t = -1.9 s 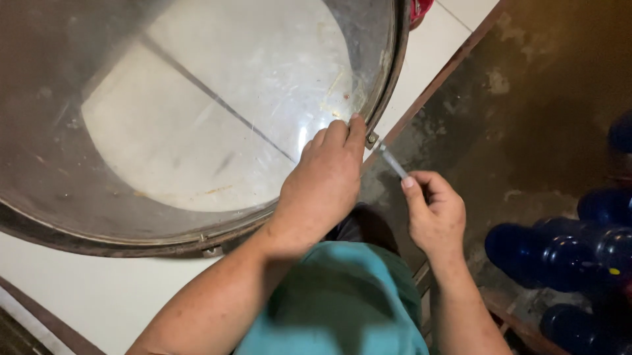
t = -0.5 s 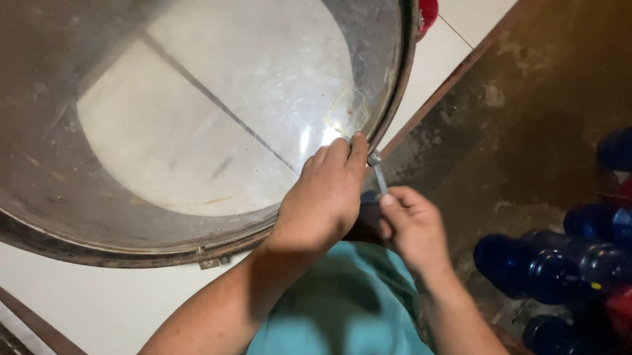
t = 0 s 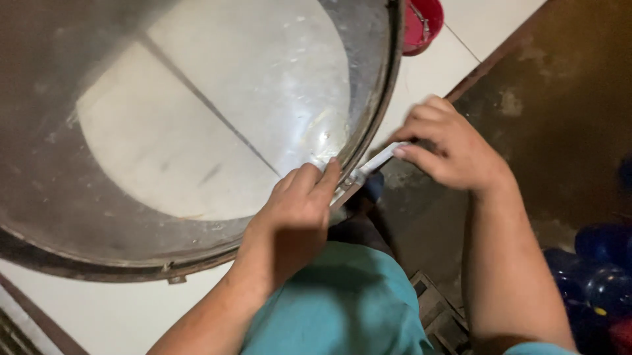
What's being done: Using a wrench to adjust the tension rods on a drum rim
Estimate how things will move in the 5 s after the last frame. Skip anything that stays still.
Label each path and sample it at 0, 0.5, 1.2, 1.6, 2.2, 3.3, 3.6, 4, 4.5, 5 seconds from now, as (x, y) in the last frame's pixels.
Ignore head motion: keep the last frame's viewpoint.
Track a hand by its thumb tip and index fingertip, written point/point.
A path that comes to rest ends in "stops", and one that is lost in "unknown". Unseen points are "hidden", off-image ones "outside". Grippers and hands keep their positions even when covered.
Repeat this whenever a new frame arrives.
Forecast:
silver combination wrench: (381, 159) (370, 201) (364, 207) (360, 202) (403, 175) (357, 210) (348, 216) (342, 215) (361, 211) (385, 181)
left hand: (313, 202)/(336, 160) (319, 203)/(335, 161) (328, 207)/(334, 162) (324, 200)/(332, 161) (308, 199)/(336, 159) (329, 212)/(334, 159) (326, 203)/(334, 159) (320, 208)/(335, 159) (334, 211)/(335, 159) (325, 188)/(331, 160)
right hand: (394, 153)/(390, 143) (385, 217)/(384, 206) (370, 230)/(370, 218) (365, 225)/(364, 218) (426, 177)/(419, 166) (360, 234)/(364, 214) (344, 246)/(352, 212) (332, 255)/(339, 211) (369, 243)/(360, 240) (402, 185)/(408, 188)

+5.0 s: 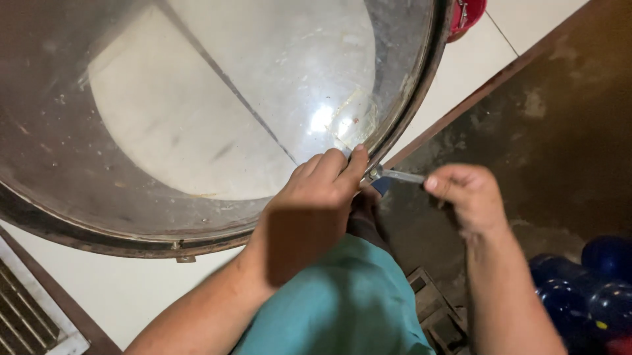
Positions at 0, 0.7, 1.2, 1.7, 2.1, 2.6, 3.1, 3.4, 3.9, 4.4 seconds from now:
silver combination wrench: (406, 177) (441, 160) (387, 212) (376, 206) (383, 205) (408, 145) (423, 186) (404, 201) (382, 209) (402, 188)
left hand: (350, 180)/(361, 151) (345, 192)/(364, 151) (341, 191)/(365, 150) (340, 193)/(362, 152) (362, 213)/(362, 154) (359, 194)/(365, 146) (344, 193)/(364, 148) (344, 190)/(365, 147) (360, 214)/(363, 147) (363, 209)/(360, 149)
right hand: (425, 183)/(430, 186) (471, 166)/(472, 172) (407, 242)/(394, 252) (381, 239)/(370, 245) (393, 239)/(389, 241) (434, 119)/(442, 128) (463, 195)/(451, 205) (439, 221)/(419, 229) (394, 242)/(374, 270) (425, 204)/(417, 218)

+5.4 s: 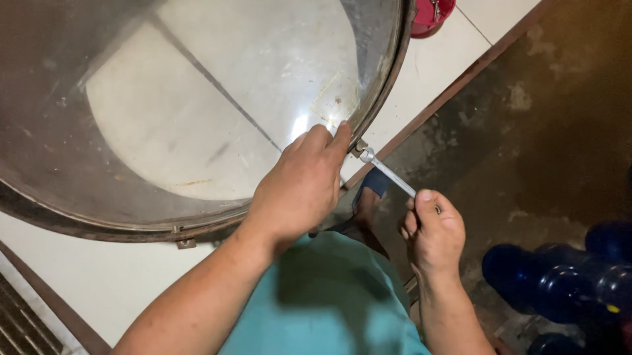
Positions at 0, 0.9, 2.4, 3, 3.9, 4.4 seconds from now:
silver combination wrench: (396, 179) (402, 129) (395, 174) (370, 180) (446, 120) (404, 167)
right hand: (424, 191)/(415, 204) (425, 106)/(436, 123) (426, 192)/(400, 194) (382, 202)/(370, 232) (490, 98)/(474, 142) (440, 172)/(415, 184)

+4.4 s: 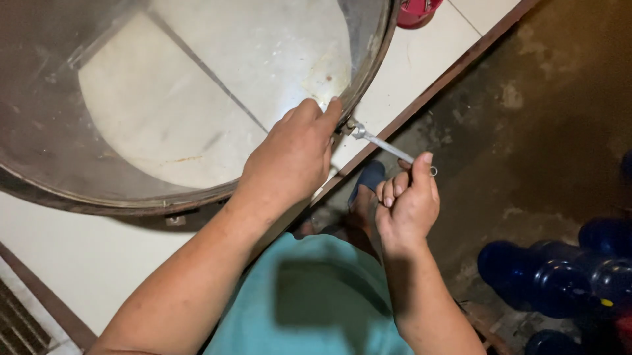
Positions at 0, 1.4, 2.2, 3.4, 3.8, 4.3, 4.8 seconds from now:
silver combination wrench: (394, 150) hidden hidden (388, 105) (375, 165) (356, 159) (383, 116)
large drum with clear head and metal rim: (194, 67) (135, 39) (128, 51) (195, 39) (181, 47) (176, 56) (178, 57)
left hand: (325, 139)/(339, 102) (324, 135)/(325, 126) (309, 149)/(310, 146) (297, 163)/(318, 119) (299, 159)/(316, 129) (307, 161)/(314, 132) (316, 158)/(319, 129)
right hand: (429, 154)/(404, 167) (347, 123)/(353, 122) (360, 129)/(364, 114) (383, 132)/(394, 121) (386, 185)/(372, 181) (357, 179)/(346, 175) (402, 107)/(393, 106)

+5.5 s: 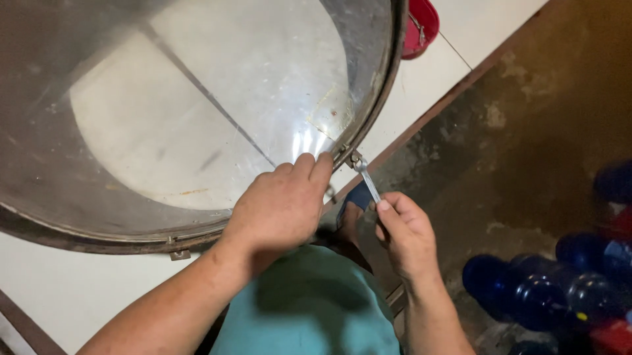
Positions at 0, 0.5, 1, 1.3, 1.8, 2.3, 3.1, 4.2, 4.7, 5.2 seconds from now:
silver combination wrench: (371, 187) (355, 185) (386, 151) (390, 141) (377, 184) (361, 184) (376, 137) (357, 184) (391, 159) (403, 148)
left hand: (319, 197)/(325, 161) (315, 191)/(322, 158) (317, 184)/(328, 154) (315, 190)/(328, 155) (315, 194)/(323, 157) (322, 184)/(322, 159) (324, 191)/(327, 155) (322, 185)/(320, 172) (306, 174)/(319, 157) (315, 193)/(325, 155)
right hand: (382, 203)/(374, 209) (351, 201)/(346, 211) (400, 147)/(404, 155) (410, 126)/(407, 133) (389, 197)/(382, 208) (364, 202)/(357, 210) (388, 129)/(378, 126) (356, 204)/(348, 209) (407, 164)/(410, 165) (416, 157)/(421, 164)

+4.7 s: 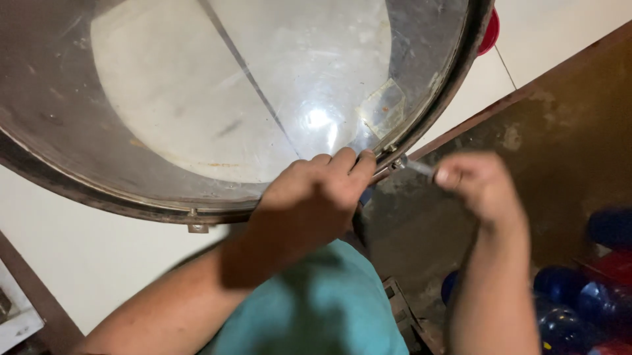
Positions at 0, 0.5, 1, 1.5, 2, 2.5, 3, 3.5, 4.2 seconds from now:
silver combination wrench: (422, 169) (439, 161) (401, 189) (393, 192) (413, 151) (420, 188) (398, 194) (393, 191) (379, 187)
left hand: (347, 175)/(364, 158) (347, 194)/(367, 156) (352, 196)/(365, 154) (349, 186)/(367, 153) (354, 184)/(369, 158) (342, 190)/(367, 154) (358, 195)/(364, 154) (367, 194)/(366, 153) (352, 200)/(366, 155)
right hand: (437, 178)/(439, 179) (450, 174)/(453, 182) (409, 207)/(400, 219) (392, 215)/(382, 222) (435, 144)/(430, 145) (429, 203)/(430, 210) (403, 214)/(394, 225) (388, 211)/(376, 224) (367, 205)/(360, 211)

